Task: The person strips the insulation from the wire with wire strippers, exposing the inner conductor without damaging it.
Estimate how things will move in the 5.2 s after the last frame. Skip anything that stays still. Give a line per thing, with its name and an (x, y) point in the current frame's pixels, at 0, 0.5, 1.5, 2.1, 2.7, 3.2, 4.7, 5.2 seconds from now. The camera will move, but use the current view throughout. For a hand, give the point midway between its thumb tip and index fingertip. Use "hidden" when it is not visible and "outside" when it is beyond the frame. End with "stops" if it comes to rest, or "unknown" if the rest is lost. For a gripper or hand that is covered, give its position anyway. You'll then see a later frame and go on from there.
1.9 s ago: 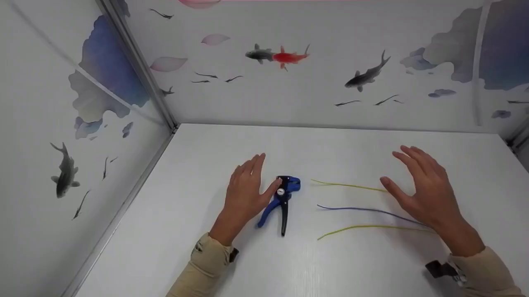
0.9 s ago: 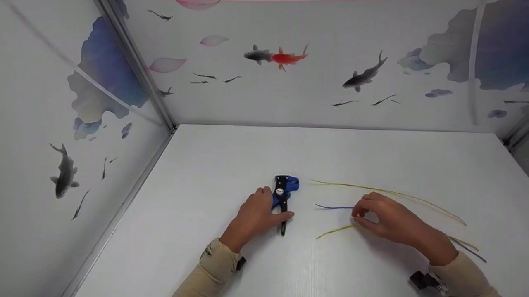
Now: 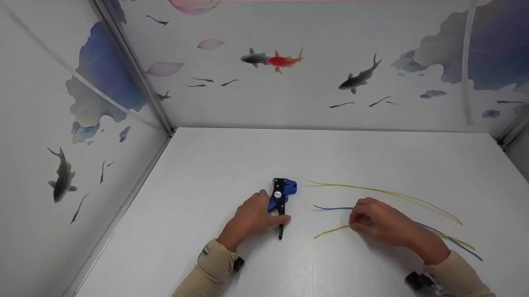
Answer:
blue and black wire stripper: (279, 200) (277, 197) (275, 173) (287, 183) (294, 193) (298, 198) stops
yellow wire: (395, 228) (395, 228) (396, 213) (396, 193) (401, 188) (401, 188) (390, 197) (390, 198)
left hand: (282, 209) (279, 205) (290, 179) (291, 184) (298, 195) (304, 200) stops
right hand: (355, 226) (354, 226) (356, 207) (367, 191) (371, 184) (371, 184) (364, 190) (363, 192)

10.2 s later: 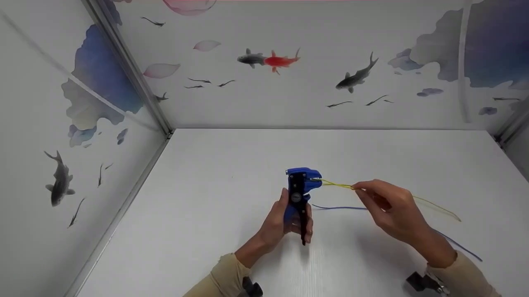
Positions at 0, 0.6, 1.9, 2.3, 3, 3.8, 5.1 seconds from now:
blue and black wire stripper: (297, 200) (295, 202) (292, 201) (294, 202) (297, 201) (292, 198) (279, 186)
yellow wire: (386, 199) (386, 200) (383, 202) (384, 201) (386, 200) (388, 197) (393, 222)
left hand: (303, 205) (301, 206) (295, 205) (299, 205) (306, 204) (300, 202) (287, 188)
right hand: (358, 194) (358, 194) (355, 197) (355, 196) (358, 194) (362, 190) (346, 218)

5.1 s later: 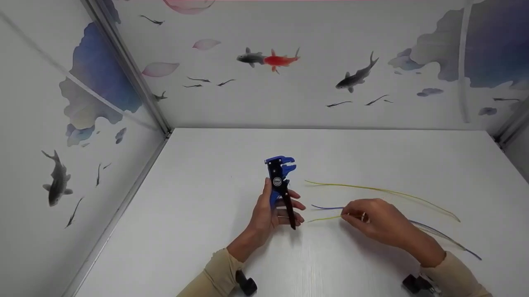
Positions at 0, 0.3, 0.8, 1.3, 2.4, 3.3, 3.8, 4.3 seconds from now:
blue and black wire stripper: (279, 186) (278, 187) (279, 187) (280, 187) (282, 189) (287, 193) (291, 196) (292, 198)
blue wire: (402, 218) (402, 218) (402, 218) (402, 218) (399, 208) (393, 181) (390, 181) (382, 186)
left hand: (287, 188) (287, 188) (287, 189) (289, 189) (290, 190) (295, 196) (298, 200) (300, 203)
right hand: (346, 218) (347, 224) (348, 223) (353, 209) (356, 197) (362, 181) (363, 179) (359, 183)

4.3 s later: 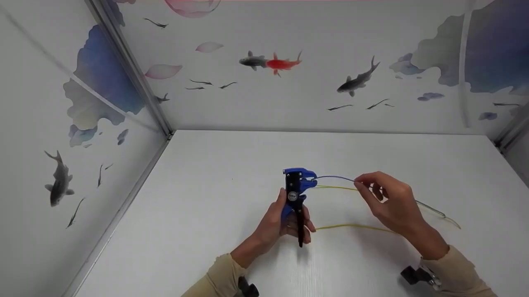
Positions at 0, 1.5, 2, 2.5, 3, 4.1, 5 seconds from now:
blue wire: (384, 189) (369, 199) (366, 204) (365, 205) (365, 206) stops
right hand: (360, 186) (353, 195) (350, 201) stops

